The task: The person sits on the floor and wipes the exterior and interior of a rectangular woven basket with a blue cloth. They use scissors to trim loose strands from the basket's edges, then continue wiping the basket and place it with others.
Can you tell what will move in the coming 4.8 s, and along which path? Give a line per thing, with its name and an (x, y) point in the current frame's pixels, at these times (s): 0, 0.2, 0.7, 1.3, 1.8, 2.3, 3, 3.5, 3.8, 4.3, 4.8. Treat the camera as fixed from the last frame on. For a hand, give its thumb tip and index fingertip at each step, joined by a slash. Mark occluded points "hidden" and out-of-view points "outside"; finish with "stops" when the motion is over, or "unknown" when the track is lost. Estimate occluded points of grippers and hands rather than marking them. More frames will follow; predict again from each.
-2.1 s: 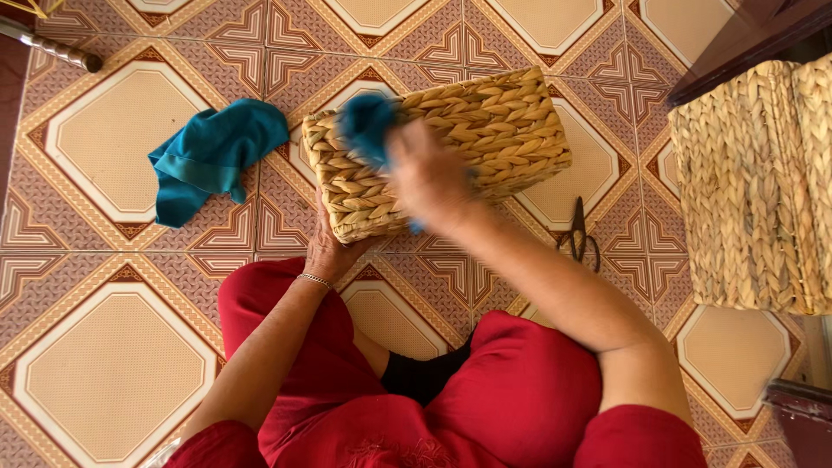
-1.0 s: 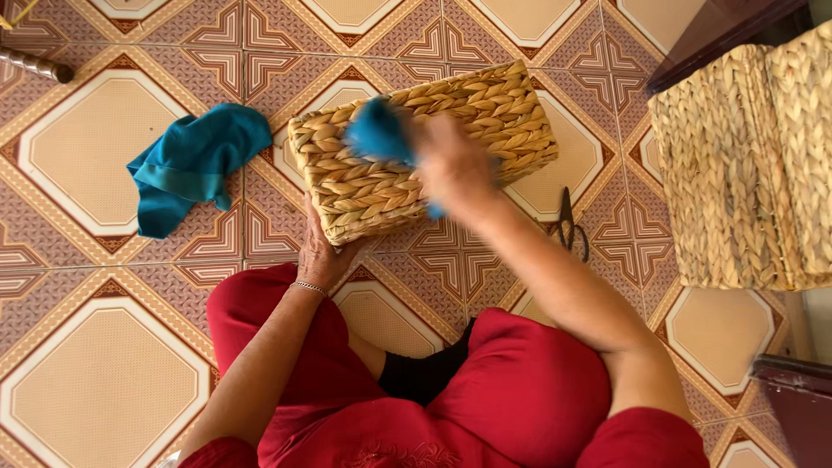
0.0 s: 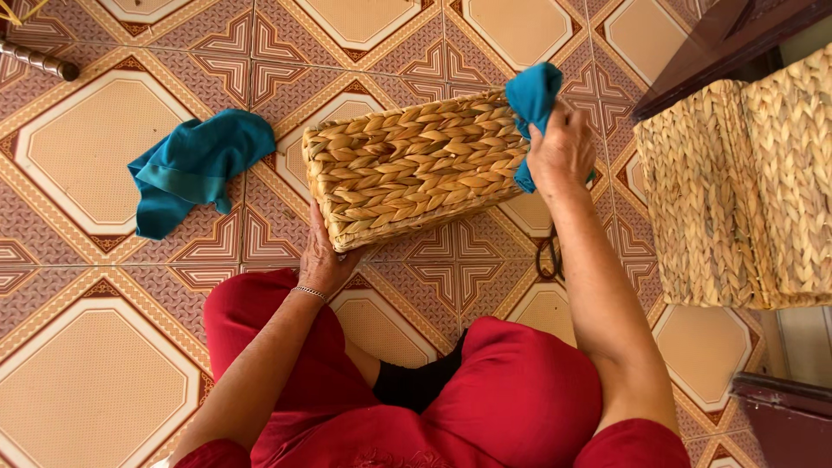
rectangular woven basket: (419, 169) (427, 164) (419, 168) (416, 163) (386, 210) (419, 147) (415, 132) (441, 131) (457, 129) (456, 139) (472, 157)
blue wiping cloth: (533, 104) (455, 108) (477, 123) (538, 111) (526, 129) (591, 63) (490, 70) (381, 136) (590, 56) (479, 94) (570, 90)
left hand: (366, 250)/(308, 203) (369, 251)/(309, 204) (346, 253)/(309, 202) (311, 213)/(312, 208) (260, 228)/(231, 182) (359, 168)/(292, 103) (368, 127)/(331, 70) (366, 130)/(335, 77) (373, 142)/(343, 85) (383, 155)/(358, 93) (421, 141)/(424, 129)
right hand: (521, 124)/(539, 102) (466, 147)/(475, 117) (483, 149)/(484, 125) (534, 129)/(546, 112) (519, 141)/(517, 128) (573, 85)/(570, 76) (501, 111)/(517, 86) (393, 182)/(400, 137) (563, 98)/(588, 67) (496, 126)/(519, 99) (567, 119)/(585, 101)

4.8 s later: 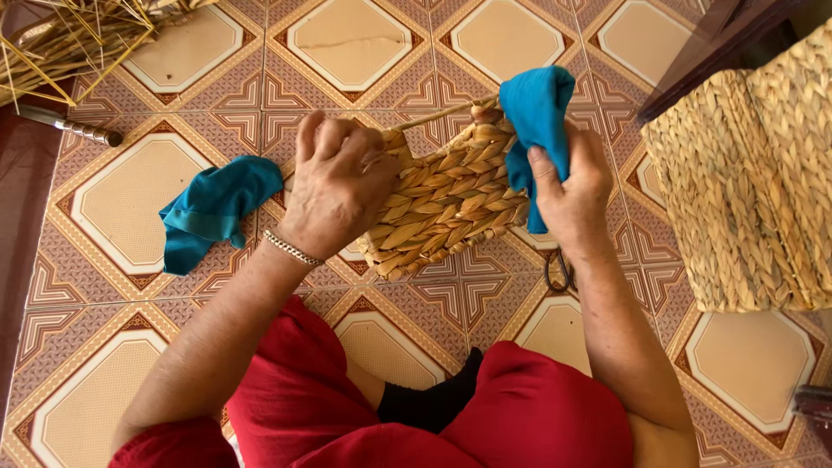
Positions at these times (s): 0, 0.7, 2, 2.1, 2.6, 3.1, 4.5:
rectangular woven basket: (439, 189) (461, 187) (455, 212) stops
blue wiping cloth: (537, 120) (477, 295) stops
dark metal scissors: (559, 270) (559, 270) (566, 251) (504, 266) (482, 267) (485, 271) (594, 248)
left hand: (392, 178)/(393, 167) (391, 177)/(402, 164) (401, 198)/(404, 187) (403, 197)/(412, 187) (407, 202)/(414, 192) (409, 207)/(419, 193) (409, 193)/(415, 156)
right hand: (533, 147)/(550, 129) (496, 272)/(502, 275) (559, 262)/(566, 223) (519, 285)/(516, 239) (483, 294)/(473, 243) (495, 292)/(471, 248) (587, 251)/(605, 229)

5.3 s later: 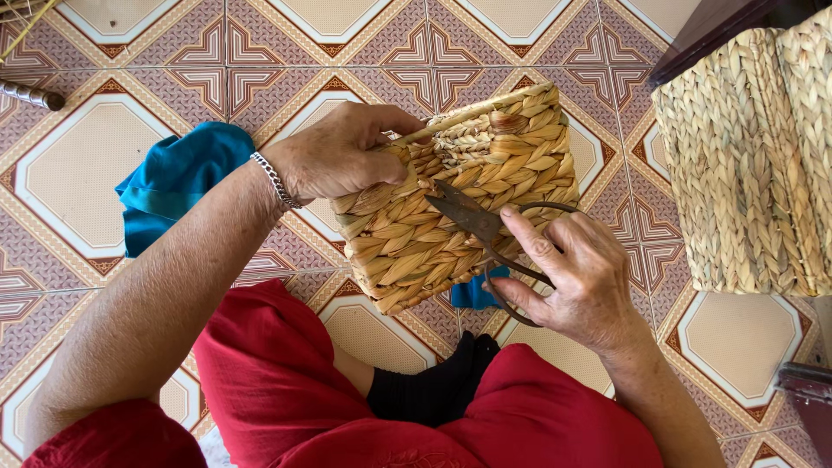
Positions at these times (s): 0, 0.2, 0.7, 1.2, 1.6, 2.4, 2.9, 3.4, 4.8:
rectangular woven basket: (455, 199) (456, 200) (454, 199) (455, 199) (456, 199) (459, 201) (435, 163) (421, 143) (428, 150)
blue wiping cloth: (474, 291) (474, 291) (474, 291) (474, 291) (474, 291) (474, 291) (474, 291) (474, 291) (526, 76)
dark metal scissors: (497, 241) (497, 239) (498, 242) (492, 239) (489, 241) (490, 243) (582, 256) (578, 270) (578, 270)
left hand: (399, 175)/(419, 140) (400, 176)/(421, 137) (397, 177)/(421, 137) (397, 178)/(422, 139) (396, 178)/(420, 140) (415, 176)/(425, 146) (394, 133)/(378, 111) (368, 87)/(360, 80) (380, 76)/(375, 93)
right hand: (489, 283)/(505, 213) (489, 278)/(502, 211) (494, 269)/(497, 216) (484, 276)/(496, 206) (483, 277)/(491, 212) (486, 268)/(503, 210) (576, 255)/(589, 249) (475, 276)/(491, 248) (534, 103)/(545, 81)

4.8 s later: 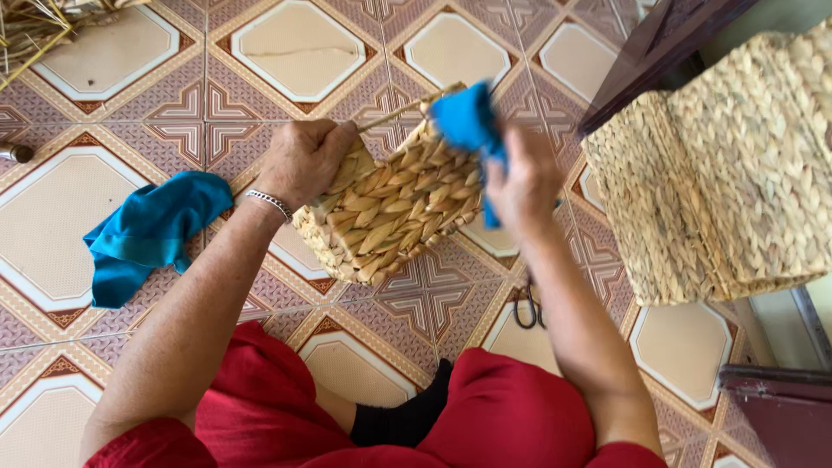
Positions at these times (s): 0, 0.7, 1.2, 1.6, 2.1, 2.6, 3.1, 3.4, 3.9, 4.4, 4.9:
rectangular woven basket: (393, 189) (396, 178) (377, 208) (376, 216) (378, 236) (390, 229) (387, 232) (390, 231) (380, 228) (399, 259) (391, 256)
blue wiping cloth: (471, 127) (495, 142) (512, 202) (425, 247) (427, 248) (293, 325) (283, 230) (283, 259) (428, 151) (309, 225) (455, 320)
left hand: (349, 128)/(345, 142) (354, 125)/(344, 137) (377, 309)/(365, 302) (371, 322)/(356, 322) (286, 253)/(295, 246) (310, 258)/(317, 252) (313, 256)/(319, 252) (312, 259)/(319, 253) (307, 251)/(313, 242) (310, 249)/(322, 241) (314, 250)/(324, 242)
right hand: (478, 149)/(485, 131) (505, 163)/(516, 146) (515, 215)/(525, 189) (434, 250)/(426, 237) (438, 261)/(436, 235) (315, 301)/(285, 291) (308, 228)/(288, 214) (302, 249)/(281, 243) (431, 147)/(434, 130) (315, 217)/(301, 200) (468, 307)/(446, 307)

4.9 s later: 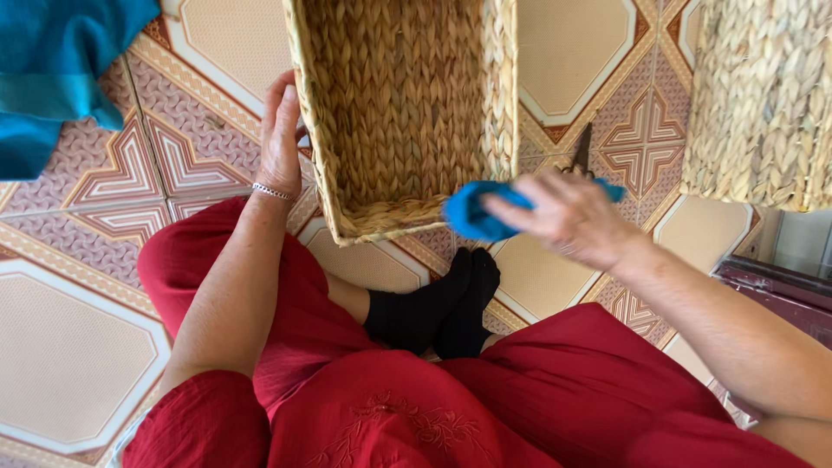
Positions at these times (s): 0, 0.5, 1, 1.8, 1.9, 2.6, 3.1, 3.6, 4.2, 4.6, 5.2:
rectangular woven basket: (406, 110) (403, 113) (401, 100) (398, 88) (390, 85) (377, 89) (504, 102) (518, 90) (499, 114) (496, 111) (491, 129)
blue wiping cloth: (487, 211) (509, 71) (511, 90) (547, 145) (556, 79) (500, 140) (686, 65) (492, 236) outside (569, 20) (569, 20)
dark metal scissors: (580, 156) (580, 156) (580, 156) (580, 156) (580, 156) (580, 156) (580, 156) (580, 156) (580, 156) (567, 167) (609, 157)
left hand: (287, 95)/(296, 75) (285, 89)/(289, 73) (284, 88)/(289, 69) (285, 91)/(290, 90) (285, 97)/(289, 98) (257, 118)/(230, 53) (430, 152)/(409, 97) (421, 109)/(426, 93) (397, 100)/(402, 95) (386, 109)/(390, 104) (391, 106)/(396, 101)
right hand: (517, 206)/(489, 204) (514, 101)/(524, 39) (530, 109)/(529, 62) (549, 133)/(534, 77) (559, 91)/(569, 25) (483, 153)/(493, 120) (642, 97)/(698, 38) (520, 223)/(497, 216) (570, 37)/outside (561, 181)/(575, 167) (603, 151)/(619, 135)

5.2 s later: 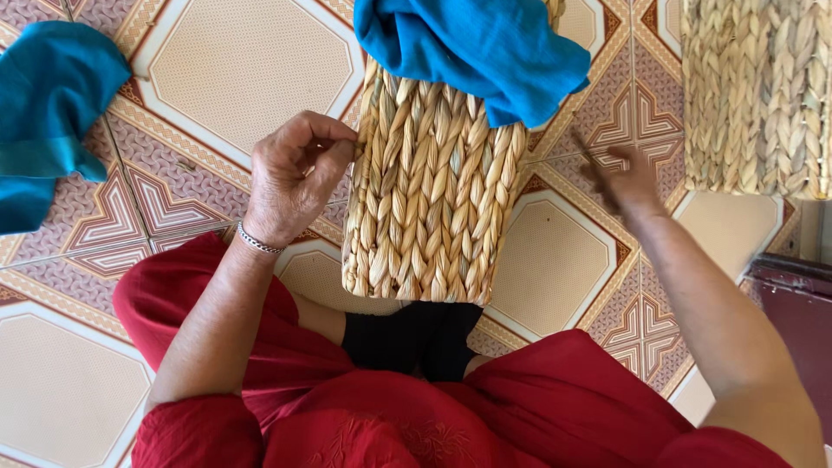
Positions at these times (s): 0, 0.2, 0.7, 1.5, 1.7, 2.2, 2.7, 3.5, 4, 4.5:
rectangular woven basket: (439, 162) (431, 165) (431, 182) (426, 190) (426, 190) (428, 187) (430, 184) (456, 102) (456, 117) (303, 20)
blue wiping cloth: (474, 49) (474, 49) (474, 49) (474, 49) (474, 49) (484, 71) (491, 87) (507, 132) (258, 75) (182, 124)
dark metal scissors: (598, 172) (716, 120) (470, 191) (438, 185) (621, 164) (552, 204) (534, 213) (541, 256) stops
left hand: (343, 147)/(347, 142) (341, 139)/(341, 139) (353, 153)/(347, 151) (298, 133)/(313, 115) (290, 147)/(297, 114) unknown
right hand: (591, 166)/(609, 147) (697, 126)/(704, 93) (466, 231)/(439, 169) (456, 205)/(453, 147) (583, 167)/(613, 90) (549, 210)/(555, 183) (542, 238)/(547, 197) (562, 149)/(504, 148) (500, 179)/(485, 151) outside

